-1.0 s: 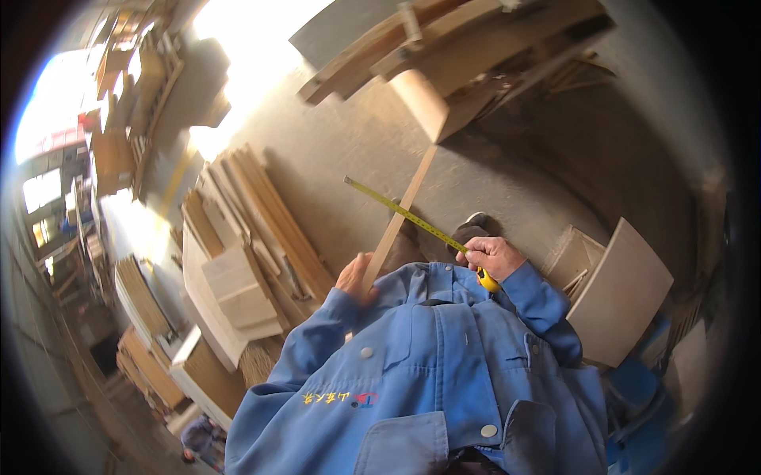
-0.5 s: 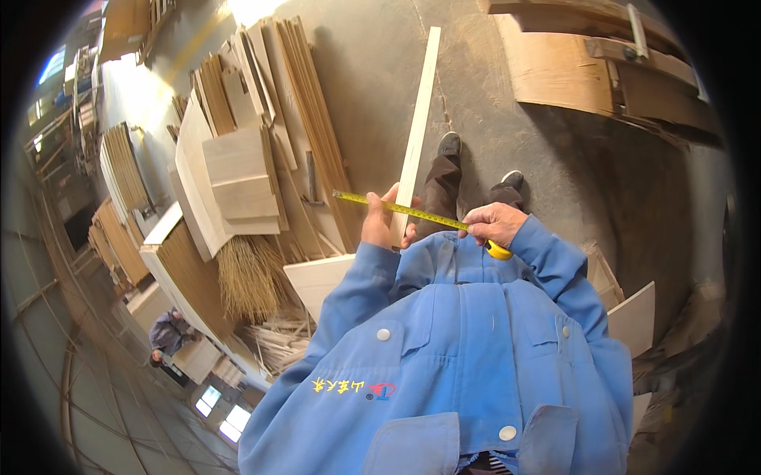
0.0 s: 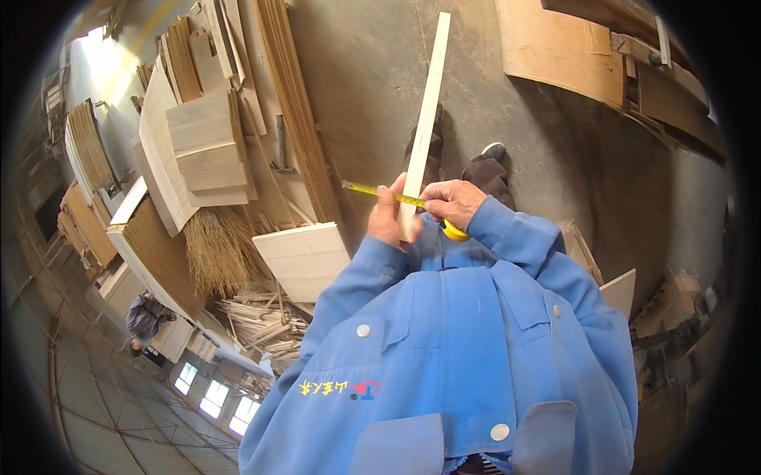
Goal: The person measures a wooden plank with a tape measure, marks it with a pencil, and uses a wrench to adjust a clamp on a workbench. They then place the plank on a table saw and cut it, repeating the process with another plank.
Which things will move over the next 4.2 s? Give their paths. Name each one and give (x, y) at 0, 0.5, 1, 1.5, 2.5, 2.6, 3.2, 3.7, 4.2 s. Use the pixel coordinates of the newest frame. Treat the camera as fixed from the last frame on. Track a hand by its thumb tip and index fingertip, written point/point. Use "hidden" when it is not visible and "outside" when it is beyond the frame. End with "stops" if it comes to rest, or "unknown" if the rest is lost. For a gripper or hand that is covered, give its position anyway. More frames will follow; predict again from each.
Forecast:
long narrow wooden strip: (426, 119) (426, 125) (423, 126) (425, 126) (426, 128) (426, 128) (425, 129) (428, 124) (423, 155)
yellow tape measure: (453, 230) (450, 233) (448, 231) (449, 231) (447, 231) (447, 231) (446, 231) (448, 227) (503, 103)
left hand: (377, 187)/(405, 175) (379, 190)/(405, 181) (378, 191)/(405, 181) (379, 189)/(406, 180) (380, 190)/(407, 182) (379, 189)/(407, 181) (379, 189)/(407, 181) (383, 189)/(406, 182) (346, 263)/(360, 245)
right hand: (430, 208)/(424, 208) (428, 211)/(423, 213) (426, 210)/(421, 212) (427, 209)/(423, 212) (425, 208)/(423, 209) (425, 207)/(423, 209) (424, 208)/(421, 209) (428, 199)/(425, 201) (486, 77)/(479, 79)

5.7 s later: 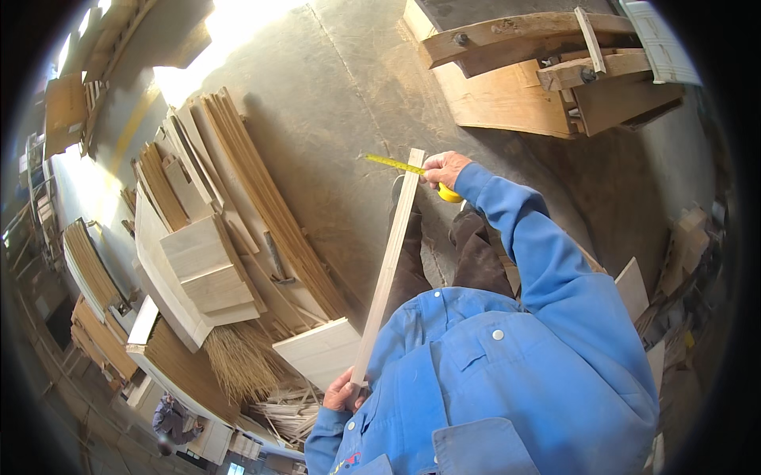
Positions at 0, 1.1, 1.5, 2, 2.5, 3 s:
long narrow wooden strip: (389, 261) (385, 265) (384, 264) (374, 249) (575, 244) (563, 344)
yellow tape measure: (448, 194) (443, 199) (444, 200) (446, 238) (495, 251) (537, 323)
left hand: (351, 385)/(357, 366) (345, 386)/(352, 369) (342, 385)/(349, 368) (320, 314)/(324, 298) (513, 257)/(522, 245) (526, 298)/(532, 294)
right hand: (426, 178)/(423, 180) (423, 184)/(418, 186) (422, 185)/(418, 186) (431, 215)/(430, 214) (515, 231)/(513, 228) (553, 320)/(544, 321)

